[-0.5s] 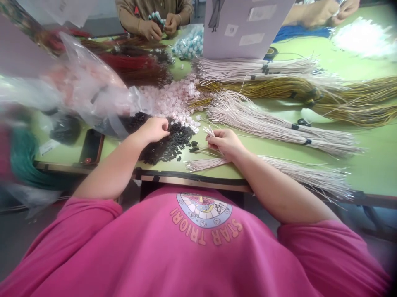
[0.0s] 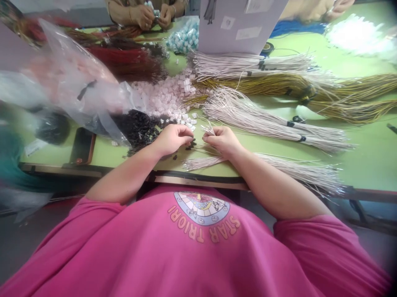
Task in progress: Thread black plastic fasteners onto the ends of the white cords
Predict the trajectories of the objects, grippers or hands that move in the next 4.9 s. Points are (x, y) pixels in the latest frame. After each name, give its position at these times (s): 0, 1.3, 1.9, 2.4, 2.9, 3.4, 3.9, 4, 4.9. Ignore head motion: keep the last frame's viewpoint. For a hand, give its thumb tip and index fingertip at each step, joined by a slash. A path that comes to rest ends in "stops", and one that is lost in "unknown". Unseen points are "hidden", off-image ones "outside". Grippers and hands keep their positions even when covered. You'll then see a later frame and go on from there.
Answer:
black plastic fastener: hidden hidden hidden hidden (192, 135) (196, 137) (196, 138) (196, 138) (198, 140)
left hand: (193, 140)/(194, 138) (197, 143)/(196, 141) (192, 144)/(193, 142) (157, 132)/(160, 130) (192, 137)/(193, 138) (198, 140)/(196, 137) (197, 139)/(195, 135) (197, 139)/(195, 135) (197, 143)/(198, 141)

